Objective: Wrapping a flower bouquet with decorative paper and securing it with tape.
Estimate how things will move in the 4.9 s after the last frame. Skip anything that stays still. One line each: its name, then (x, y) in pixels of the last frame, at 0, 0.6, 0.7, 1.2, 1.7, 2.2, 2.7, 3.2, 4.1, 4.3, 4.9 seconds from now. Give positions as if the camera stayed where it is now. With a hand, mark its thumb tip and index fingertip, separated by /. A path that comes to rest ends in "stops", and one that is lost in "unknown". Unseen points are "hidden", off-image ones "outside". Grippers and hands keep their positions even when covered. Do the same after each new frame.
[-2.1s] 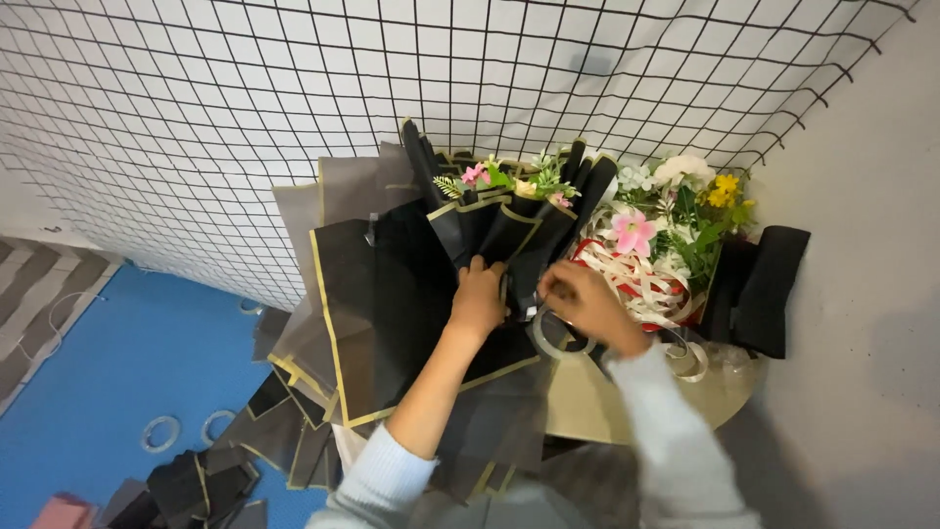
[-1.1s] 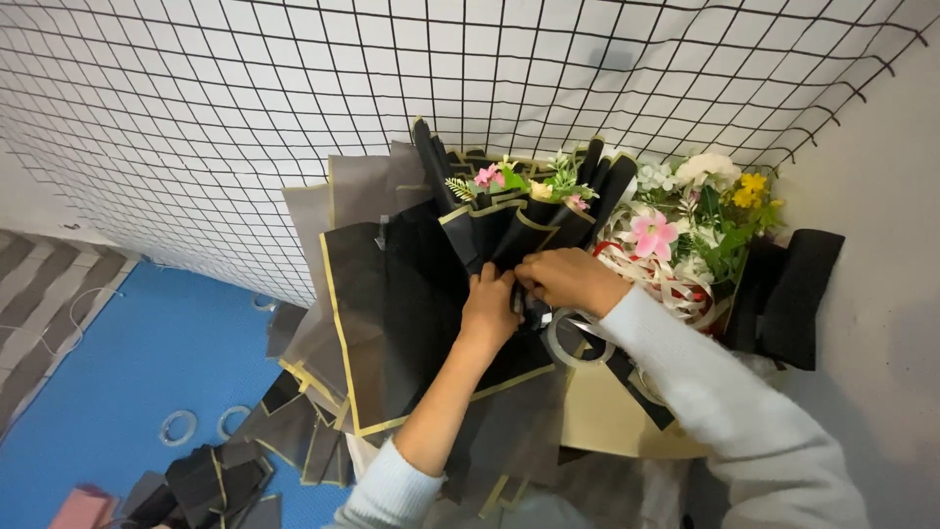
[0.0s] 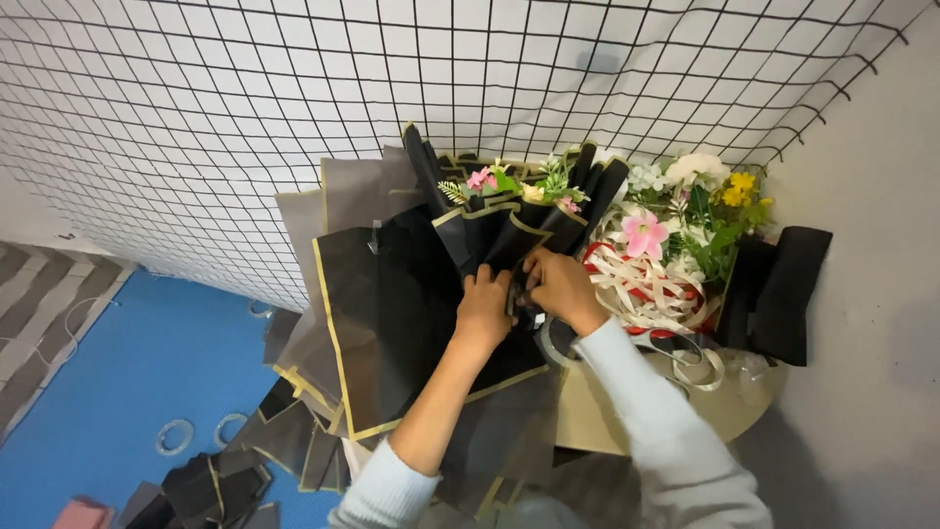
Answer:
left hand: (510, 323)/(505, 277) (511, 326)/(503, 277) (512, 327)/(504, 277) (511, 328)/(505, 276) (511, 327)/(505, 274) (512, 327)/(505, 274) (510, 327)/(504, 274) (488, 283)/(497, 275) (372, 233)/(393, 227) (340, 239)/(358, 228) (354, 243)/(379, 240)
right hand: (537, 292)/(527, 273) (530, 286)/(524, 274) (522, 289)/(527, 279) (522, 308)/(517, 294) (524, 310)/(522, 291) (524, 311)/(521, 288) (525, 314)/(520, 286) (536, 296)/(526, 282) (440, 356)/(424, 341) (430, 384)/(414, 376) (452, 385)/(450, 381)

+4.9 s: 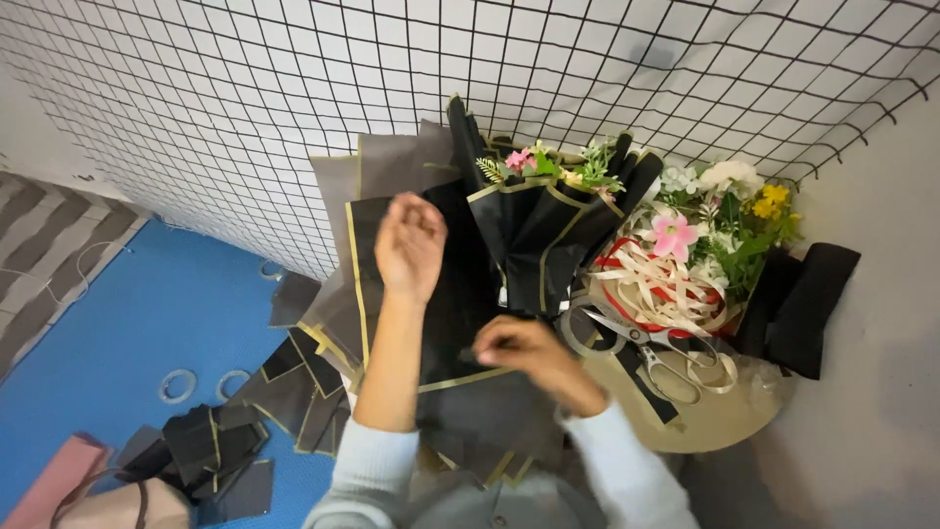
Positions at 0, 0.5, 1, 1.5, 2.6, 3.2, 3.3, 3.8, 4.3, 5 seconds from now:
left hand: (396, 208)/(421, 208) (506, 293)/(493, 285) (495, 277)/(497, 274) (493, 281)/(495, 276) (496, 278)/(496, 281) (499, 277)/(496, 280) (499, 278)/(497, 281) (475, 282)/(485, 269) (483, 282)/(491, 267) (487, 287)/(485, 261)
right hand: (479, 357)/(477, 352) (519, 279)/(512, 276) (517, 280)/(509, 272) (509, 284)/(503, 265) (509, 284)/(505, 265) (508, 285)/(499, 270) (507, 283)/(498, 271) (509, 284)/(500, 268) stops

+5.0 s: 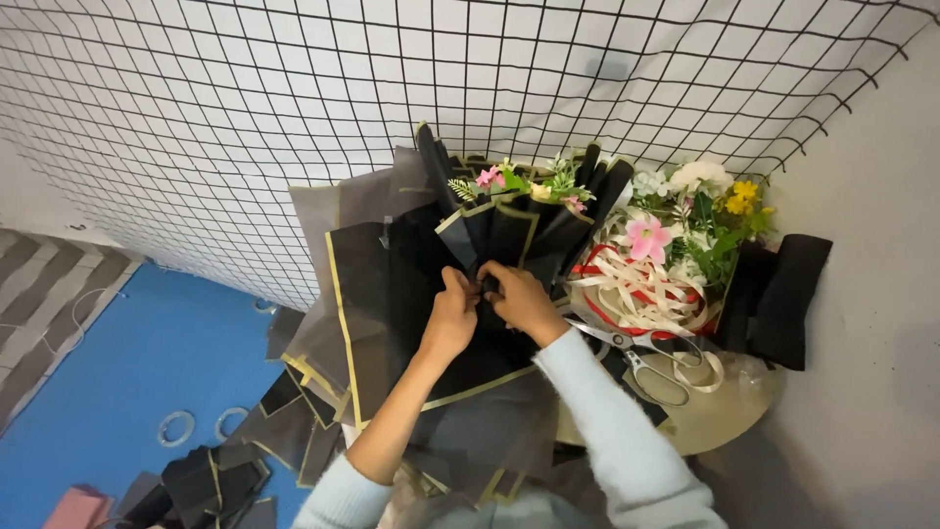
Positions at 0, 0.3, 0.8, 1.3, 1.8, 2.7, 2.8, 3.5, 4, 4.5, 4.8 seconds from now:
left hand: (466, 302)/(462, 276) (464, 301)/(463, 278) (461, 295)/(462, 273) (464, 298)/(465, 278) (459, 291)/(460, 271) (462, 292)/(463, 275) (466, 298)/(469, 284) (407, 221)/(418, 209) (384, 213)/(395, 202) (477, 314)/(479, 308) (470, 298)/(472, 297)
right hand: (488, 292)/(479, 277) (489, 296)/(478, 284) (490, 297)/(481, 285) (493, 301)/(480, 273) (490, 301)/(476, 280) (508, 285)/(497, 269) (514, 280)/(506, 263) (442, 361)/(428, 344) (417, 401)/(415, 397) (492, 324)/(481, 315) (493, 311)/(489, 297)

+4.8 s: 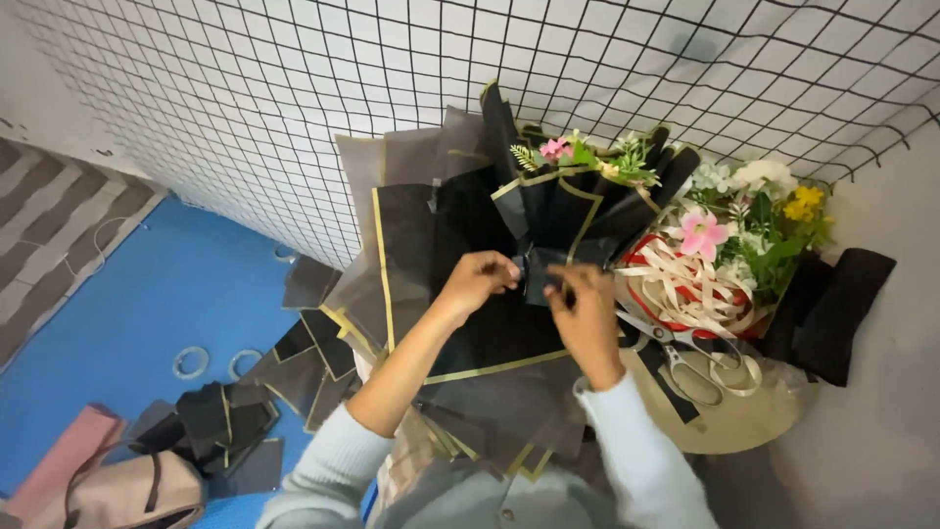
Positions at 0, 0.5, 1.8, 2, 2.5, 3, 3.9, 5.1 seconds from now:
left hand: (516, 273)/(518, 271) (517, 285)/(521, 285) (515, 288)/(517, 284) (509, 296)/(515, 290) (521, 272)/(522, 274) (523, 282)/(523, 279) (535, 307)/(533, 278) (568, 241)/(579, 231)
right hand: (543, 289)/(540, 274) (540, 287)/(547, 267) (524, 279)/(547, 269) (523, 279)/(548, 263) (530, 291)/(547, 266) (528, 316)/(548, 281) (553, 301)/(557, 289) (578, 278)/(580, 251)

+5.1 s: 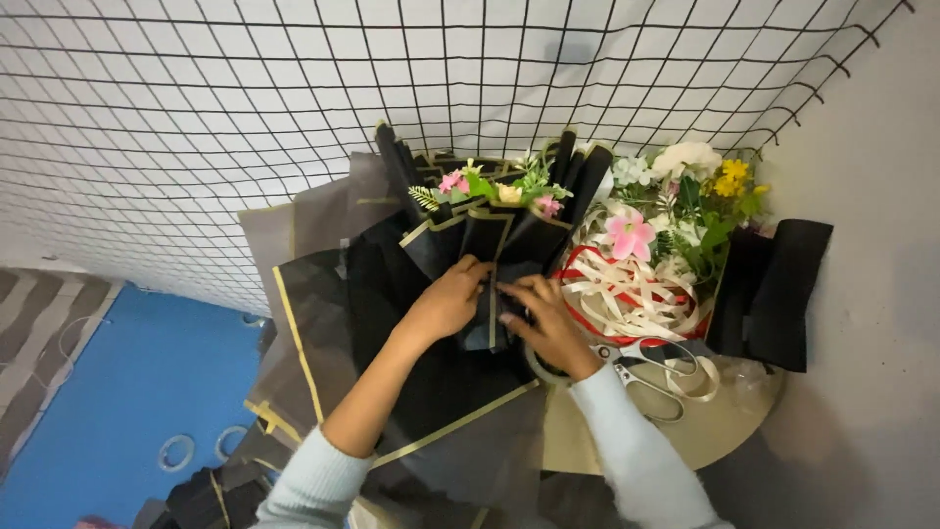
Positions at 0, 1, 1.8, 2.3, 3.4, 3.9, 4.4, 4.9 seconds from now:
flower bouquet wrapped in black gold-edged paper: (489, 240) (476, 262) (483, 248) (481, 248) (486, 252) (486, 253) stops
left hand: (481, 283)/(494, 268) (341, 172)/(366, 153) (482, 314)/(483, 281) (480, 317)/(482, 282) (476, 310)/(485, 288) (483, 307)/(483, 280) (455, 269)/(466, 251) (319, 197)/(323, 176)
right hand: (503, 318)/(500, 289) (417, 417)/(419, 421) (500, 296)/(501, 292) (499, 292)/(503, 289) (504, 286)/(521, 287) (515, 294)/(525, 286) (525, 306)/(515, 284) (513, 362)/(494, 359)

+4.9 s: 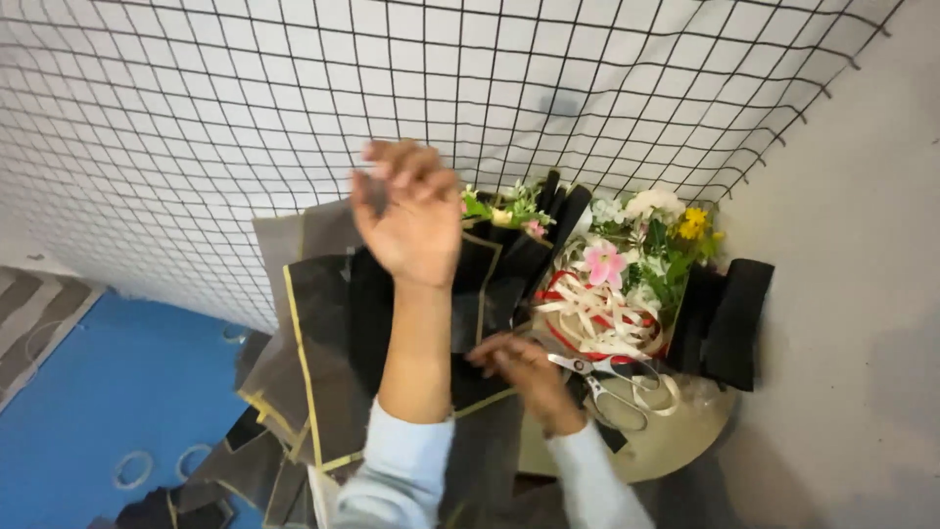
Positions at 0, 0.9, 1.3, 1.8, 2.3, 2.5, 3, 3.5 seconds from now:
flower bouquet wrapped in black gold-edged paper: (486, 263) (486, 263) (486, 263) (476, 260) (475, 262) (473, 264) (476, 259) (483, 243)
left hand: (358, 180)/(364, 163) (311, 193)/(322, 190) (416, 241)/(428, 247) (493, 349)/(496, 321) (480, 347)/(488, 324) (480, 345)/(486, 326) (473, 347)/(457, 300) (469, 323)/(439, 286)
right hand: (498, 354)/(480, 352) (436, 390)/(437, 389) (492, 370)/(489, 370) (525, 324)/(527, 327) (512, 332)/(518, 339) (506, 345)/(516, 341) (481, 341)/(523, 310) (502, 328)/(547, 312)

